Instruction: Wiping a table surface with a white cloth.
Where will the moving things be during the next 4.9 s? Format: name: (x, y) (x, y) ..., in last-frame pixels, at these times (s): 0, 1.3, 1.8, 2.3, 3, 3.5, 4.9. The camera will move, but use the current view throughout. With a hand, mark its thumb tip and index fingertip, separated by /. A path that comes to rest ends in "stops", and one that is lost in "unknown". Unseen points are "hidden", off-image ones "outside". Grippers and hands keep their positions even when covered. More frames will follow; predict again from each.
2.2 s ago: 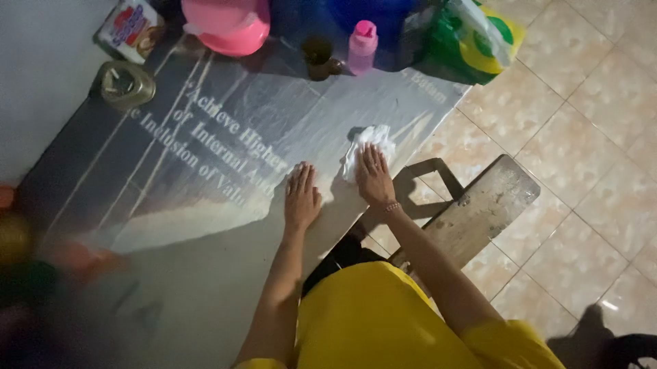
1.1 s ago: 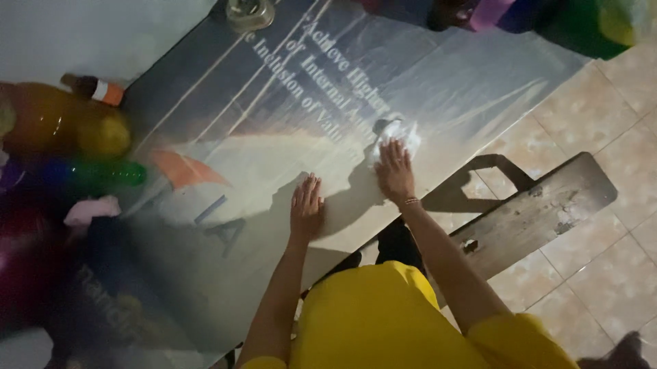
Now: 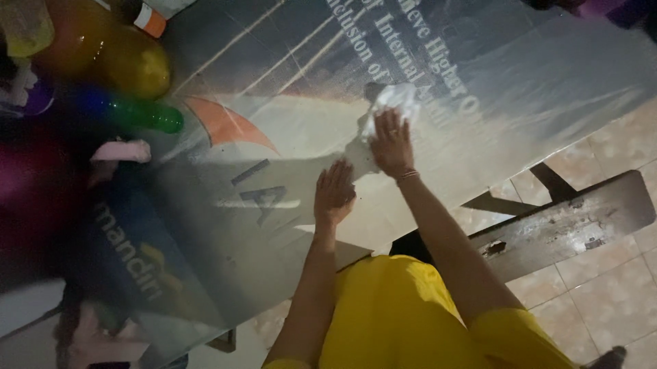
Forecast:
crumpled white cloth: (393, 107) (415, 160) (382, 169) (446, 162) (389, 179) (366, 122) (364, 144)
left hand: (353, 187)/(347, 163) (344, 188)/(335, 166) (343, 190)/(338, 168) (344, 194)/(337, 171) (345, 191)/(336, 168) (347, 187)/(327, 167) (348, 187)/(330, 165)
right hand: (369, 137)/(378, 110) (402, 193)/(401, 168) (371, 206)/(368, 180) (426, 189)/(433, 163) (382, 215)/(376, 189) (349, 157)/(354, 127) (350, 175)/(350, 148)

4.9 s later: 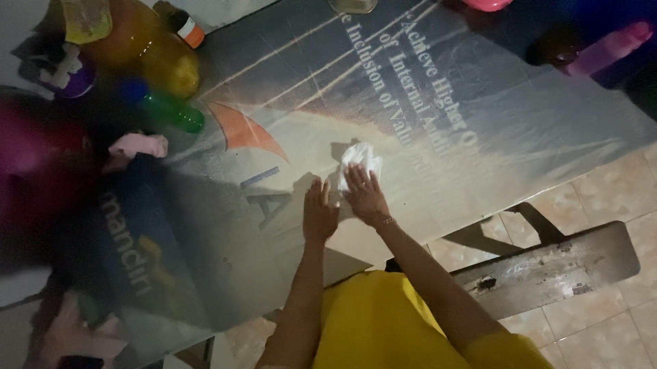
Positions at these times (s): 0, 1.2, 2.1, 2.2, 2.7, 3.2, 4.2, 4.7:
crumpled white cloth: (359, 165) (402, 166) (396, 170) (411, 174) (375, 205) (434, 191) (442, 210) (397, 193)
right hand: (343, 192)/(346, 168) (381, 188)/(391, 166) (374, 195)/(382, 172) (387, 195)/(399, 173) (359, 233)/(364, 208) (409, 211)/(424, 189) (419, 229)/(433, 208) (379, 216)/(387, 194)

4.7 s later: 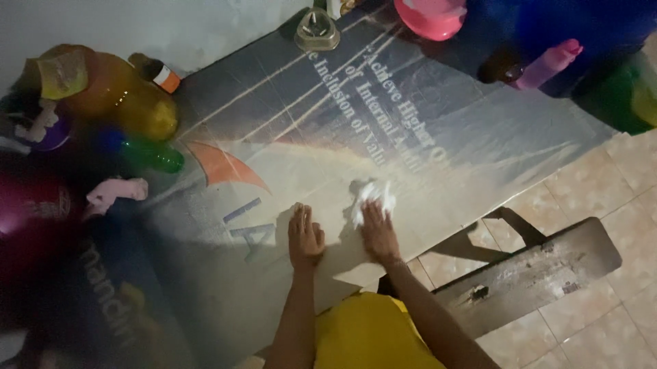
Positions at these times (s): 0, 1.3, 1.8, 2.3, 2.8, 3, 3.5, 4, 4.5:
crumpled white cloth: (374, 201) (422, 216) (380, 183) (444, 166) (434, 219) (399, 206) (478, 196) (423, 185) (469, 210)
left hand: (321, 227)/(306, 205) (323, 226)/(309, 207) (353, 220)/(345, 199) (365, 216)/(357, 196) (367, 215)/(363, 195) stops
right hand: (359, 225)/(364, 203) (401, 233)/(413, 214) (363, 207)/(367, 184) (422, 178)/(434, 162) (418, 236)/(425, 216) (383, 232)/(388, 210) (458, 210)/(471, 192) (405, 210)/(409, 188) (447, 233)/(462, 210)

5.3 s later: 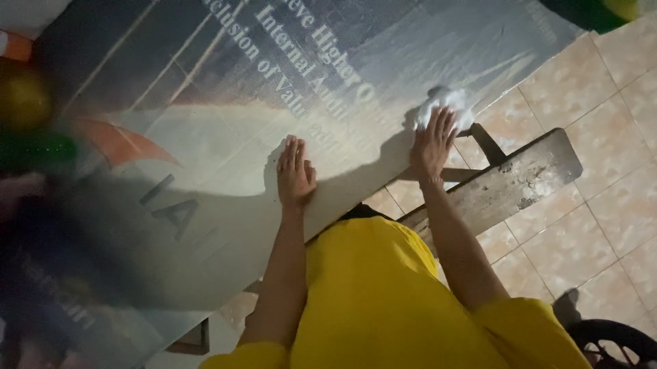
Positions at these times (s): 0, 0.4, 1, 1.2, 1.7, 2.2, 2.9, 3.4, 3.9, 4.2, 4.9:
crumpled white cloth: (441, 109) (353, 138) (427, 121) (382, 143) (388, 89) (381, 146) (417, 115) (337, 133) (382, 111) (309, 157) (286, 166)
left hand: (308, 162)/(300, 139) (308, 162)/(298, 138) (311, 164)/(299, 139) (309, 162)/(299, 139) (309, 164)/(297, 141) (308, 161)/(299, 139) (309, 162)/(301, 139) (309, 165)/(299, 142) (303, 169)/(297, 147) (274, 190)/(264, 169) (191, 211)/(171, 191)
right hand: (421, 123)/(439, 105) (340, 171)/(340, 145) (404, 139)/(418, 118) (362, 172)/(369, 146) (365, 116)/(377, 89) (367, 171)/(374, 145) (392, 135)/(407, 112) (324, 170)/(323, 142) (363, 141)/(371, 114) (303, 194)/(298, 167) (274, 192)/(279, 167)

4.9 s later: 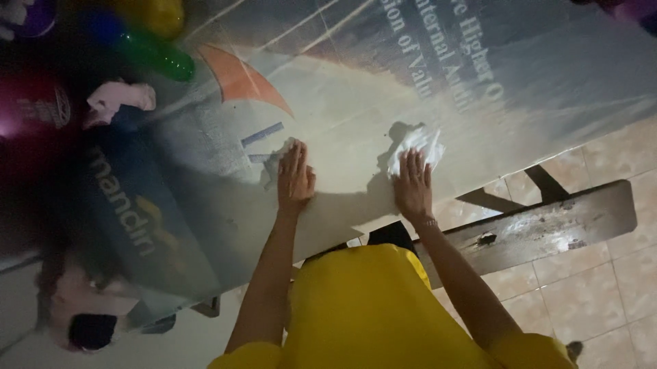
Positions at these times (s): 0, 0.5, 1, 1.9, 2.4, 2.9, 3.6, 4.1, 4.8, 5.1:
crumpled white cloth: (415, 151) (343, 125) (374, 132) (346, 141) (270, 139) (324, 117) (275, 76) (295, 61) (354, 33) (324, 47)
left hand: (310, 168)/(302, 143) (297, 160)/(290, 137) (297, 161)/(288, 135) (289, 163)/(279, 139) (257, 171)/(245, 151) (250, 168)/(238, 149) (259, 138)/(247, 114) (265, 104)/(250, 81) (277, 102)/(260, 77) (275, 98)/(261, 74)
right hand: (393, 173)/(406, 150) (325, 158)/(329, 131) (351, 157)/(361, 133) (327, 171)/(332, 145) (266, 175)/(256, 151) (309, 145)/(314, 119) (264, 111)/(263, 83) (277, 93)/(283, 64) (329, 53)/(343, 28) (307, 74)/(313, 48)

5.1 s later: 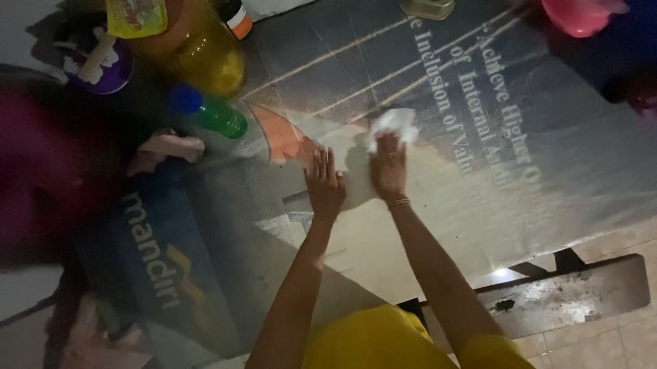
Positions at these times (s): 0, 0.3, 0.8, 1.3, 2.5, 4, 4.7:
crumpled white cloth: (392, 130) (371, 116) (445, 150) (415, 123) (470, 137) (480, 157) (489, 207)
left hand: (338, 170)/(329, 148) (343, 173)/(331, 150) (355, 175)/(348, 150) (367, 181)/(364, 155) (397, 176)/(386, 154) (442, 192)/(439, 165) (426, 205)/(431, 179)
right hand: (372, 151)/(381, 130) (352, 142)/(359, 117) (421, 166)/(436, 147) (391, 146)/(399, 123) (445, 155)/(452, 133) (453, 178)/(462, 154) (464, 221)/(479, 202)

